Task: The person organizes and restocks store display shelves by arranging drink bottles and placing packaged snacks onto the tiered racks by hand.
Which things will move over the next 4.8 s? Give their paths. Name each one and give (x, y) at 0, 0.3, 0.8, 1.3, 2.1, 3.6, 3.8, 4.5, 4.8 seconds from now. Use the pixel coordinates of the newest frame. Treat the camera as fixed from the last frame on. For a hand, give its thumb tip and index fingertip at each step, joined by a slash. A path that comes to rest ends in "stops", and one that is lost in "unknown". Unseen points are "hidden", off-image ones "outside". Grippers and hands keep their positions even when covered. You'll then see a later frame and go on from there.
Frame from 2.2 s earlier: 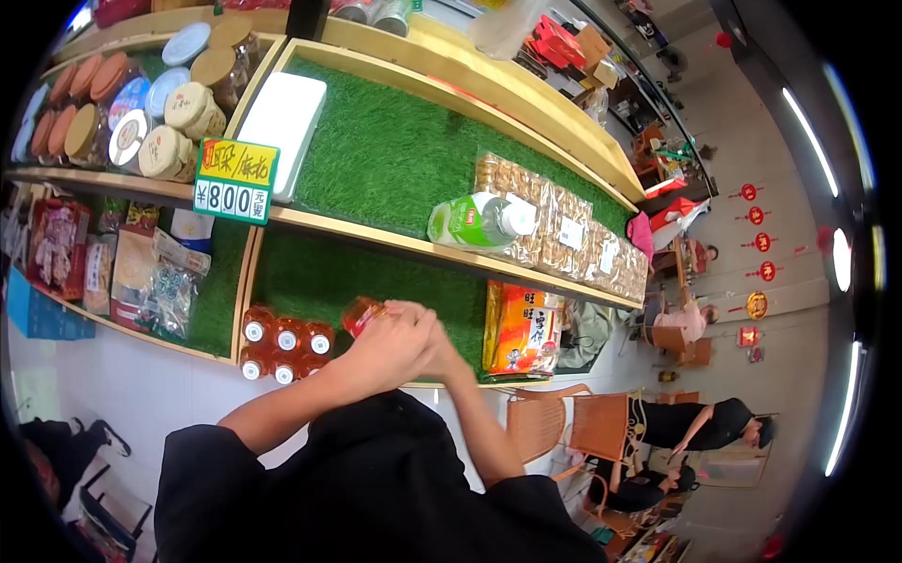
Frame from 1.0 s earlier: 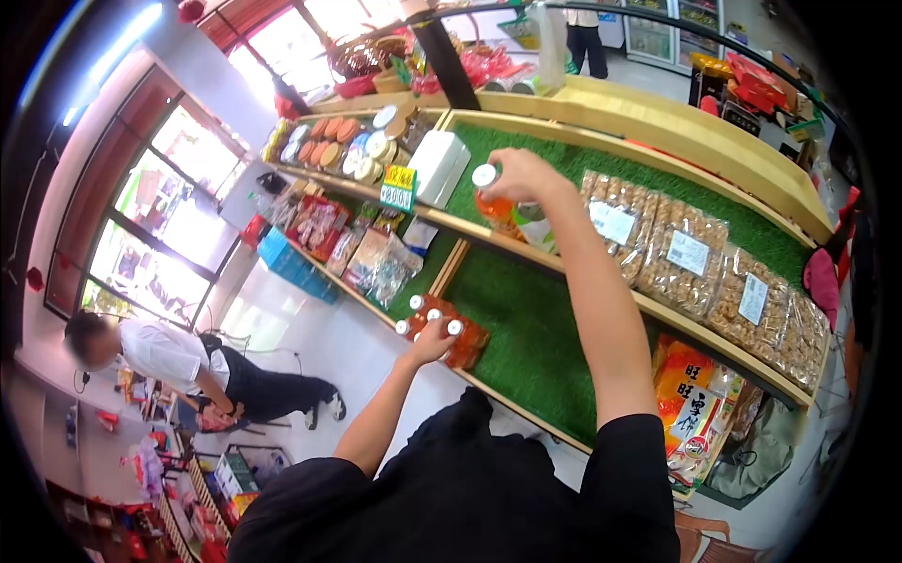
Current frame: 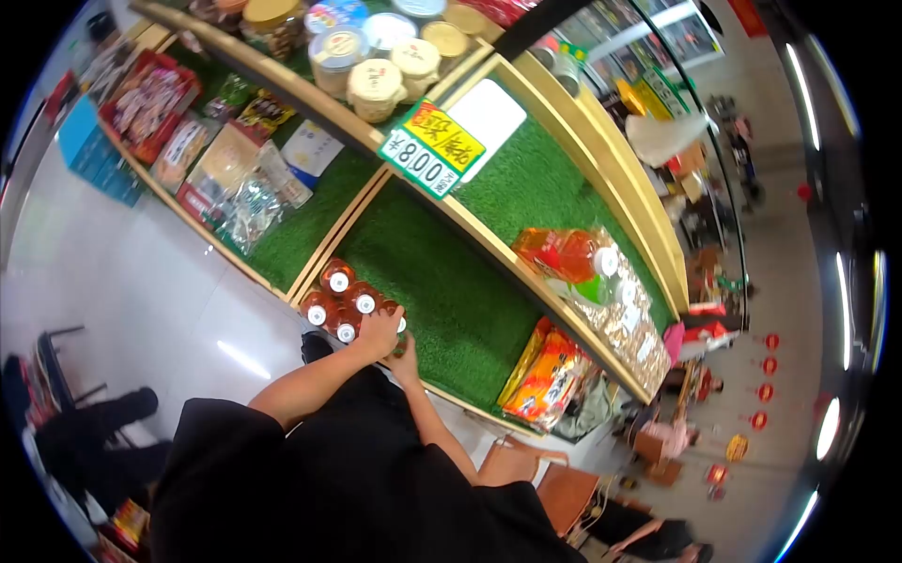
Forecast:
orange tea bottle with white cap: (393, 321) (405, 323) (475, 330) (566, 252) (545, 224) stops
orange tea bottle with white cap: (371, 339) (371, 339) (371, 339) (371, 339) (371, 339) (412, 331) (471, 277) (508, 175) (529, 202)
left hand: (397, 339)/(398, 311) (410, 332)/(414, 316) (493, 373)/(506, 346) (543, 309)/(547, 243) (514, 245)/(529, 196) (427, 350)/(436, 330) (529, 323)/(549, 300) (554, 187)/(562, 173) (545, 192)/(564, 168)
right hand: (386, 349)/(407, 326) (390, 333)/(419, 316) (464, 350)/(492, 314) (623, 366)/(644, 288) (591, 243)/(611, 231) (422, 349)/(432, 322) (519, 330)/(547, 292) (554, 206)/(559, 195) (550, 202)/(555, 186)

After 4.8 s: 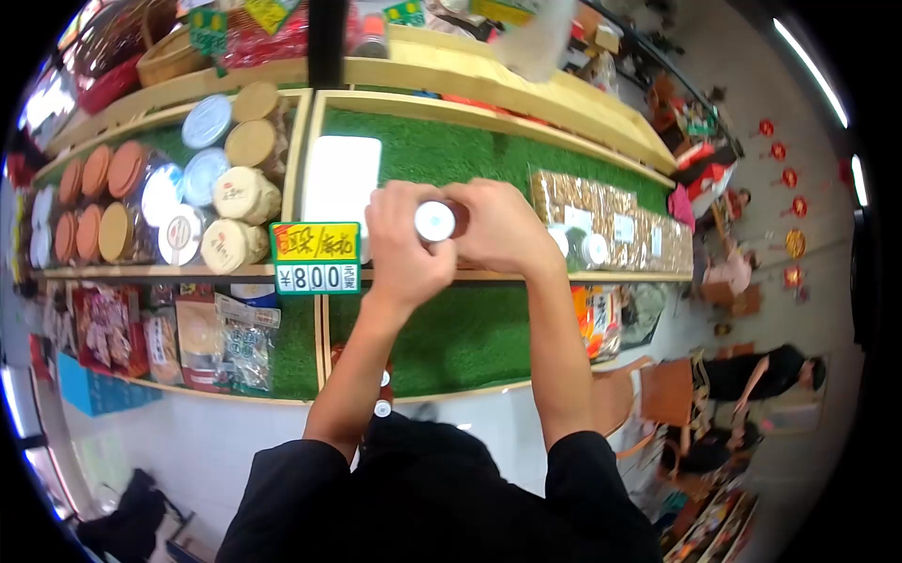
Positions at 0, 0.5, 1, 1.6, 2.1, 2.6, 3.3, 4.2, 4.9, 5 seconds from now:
orange tea bottle with white cap: (443, 221) (413, 227) (395, 265) (397, 286) (406, 229) (409, 233) stops
orange tea bottle with white cap: (385, 374) (385, 374) (385, 374) (385, 374) (385, 374) (385, 374) (385, 374) (379, 367) (431, 378) (439, 392)
left hand: (432, 236)/(433, 201) (359, 378)/(345, 353) (364, 384)/(333, 364) (431, 315)/(385, 299) (452, 225)/(404, 212) (449, 236)/(391, 218) (425, 437)/(408, 434) (389, 415)/(393, 413) (409, 424)/(415, 423) (417, 411)/(427, 411)
right hand: (447, 238)/(444, 211) (433, 242)/(431, 202) (448, 387)/(441, 372) (450, 316)/(426, 313) (517, 331)/(510, 331) (504, 363)/(501, 366) (516, 361)/(515, 362) (370, 385)/(362, 371) (435, 393)/(438, 383) (440, 406)/(444, 397)

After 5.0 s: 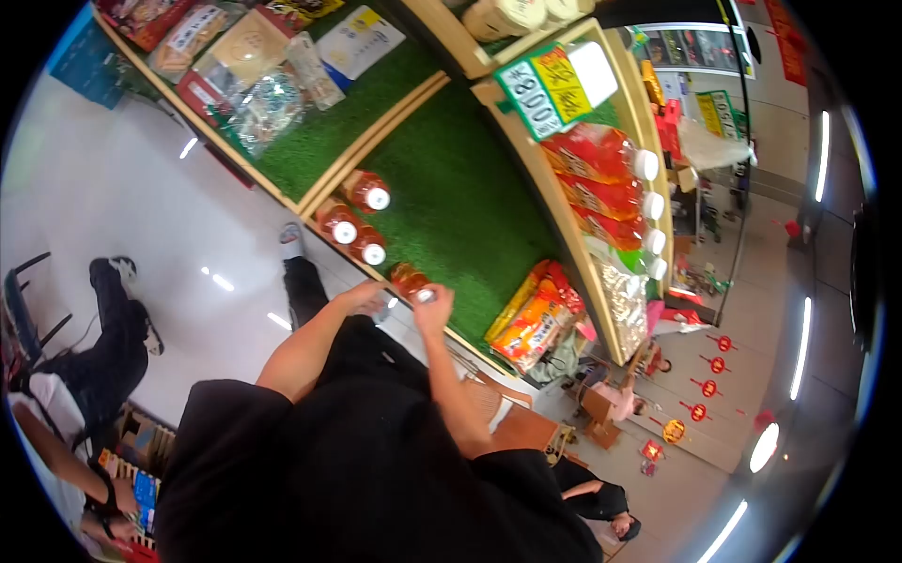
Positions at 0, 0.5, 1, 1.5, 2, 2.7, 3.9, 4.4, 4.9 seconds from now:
orange tea bottle with white cap: (411, 284) (397, 330) (452, 388) (608, 429) (682, 349) (669, 228) (651, 222) stops
left hand: (384, 285)/(385, 294) (379, 302)/(391, 314) (452, 344)/(460, 352) (657, 437)/(662, 392) (678, 365)/(703, 327) (664, 283)/(684, 221) (437, 349)/(422, 337) (410, 325)/(381, 302) (372, 258)/(344, 239)
right hand: (416, 296)/(428, 290) (429, 379)/(436, 368) (470, 449)/(483, 439) (597, 467)/(611, 455) (700, 393)/(701, 391) (697, 233)/(698, 228) (538, 363)/(538, 365) (520, 322)/(519, 318) (391, 267)/(388, 242)

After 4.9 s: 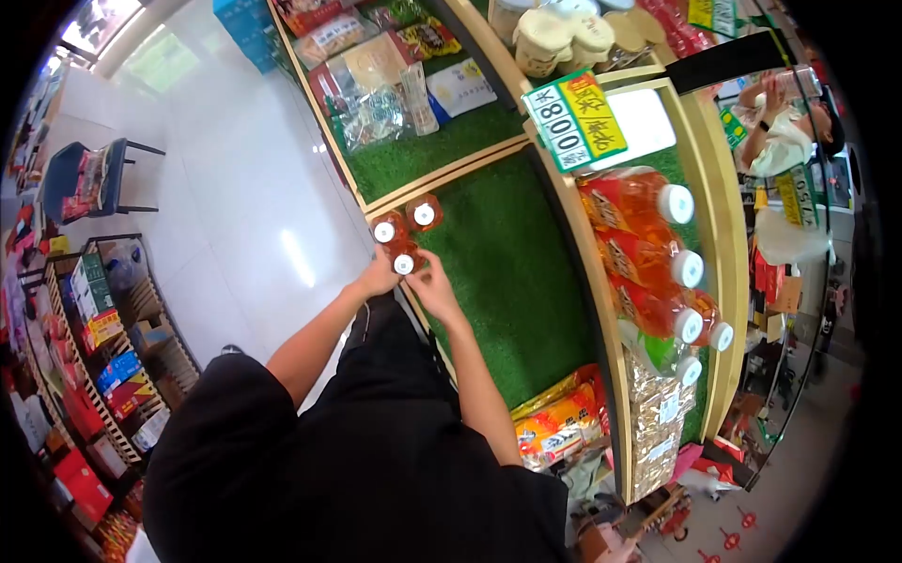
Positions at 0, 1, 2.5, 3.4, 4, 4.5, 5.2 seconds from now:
orange tea bottle with white cap: (404, 259) (482, 321) (469, 328) (441, 348) (480, 402) (469, 406) (367, 436)
left hand: (406, 272)/(390, 246) (472, 341)/(470, 315) (441, 328)/(431, 327) (447, 353)/(441, 342) (465, 426)/(475, 401) (433, 421)/(459, 399) (372, 457)/(372, 430)
right hand: (411, 278)/(420, 256) (484, 335)/(484, 326) (443, 315)/(435, 313) (456, 340)/(432, 344) (480, 418)/(485, 412) (453, 436)/(453, 428) (362, 470)/(370, 457)

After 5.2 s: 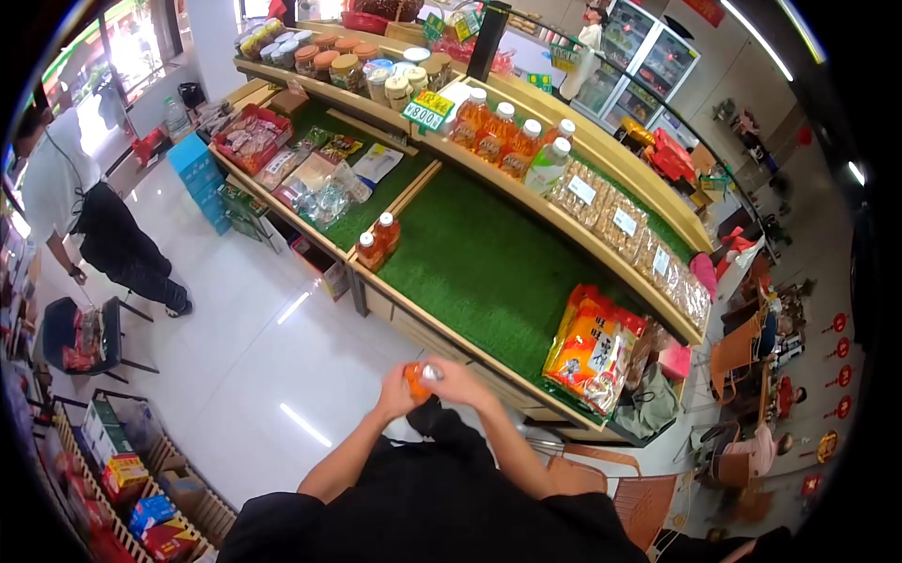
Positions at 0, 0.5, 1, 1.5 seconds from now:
orange tea bottle with white cap: (420, 380) (579, 203) (644, 118) (596, 87)
left hand: (433, 392)/(420, 365) (578, 240)/(554, 182) (629, 129)/(616, 80) (567, 129)/(559, 92)
right hand: (426, 379)/(426, 367) (594, 192)/(586, 157) (651, 74)/(648, 68) (590, 60)/(597, 62)

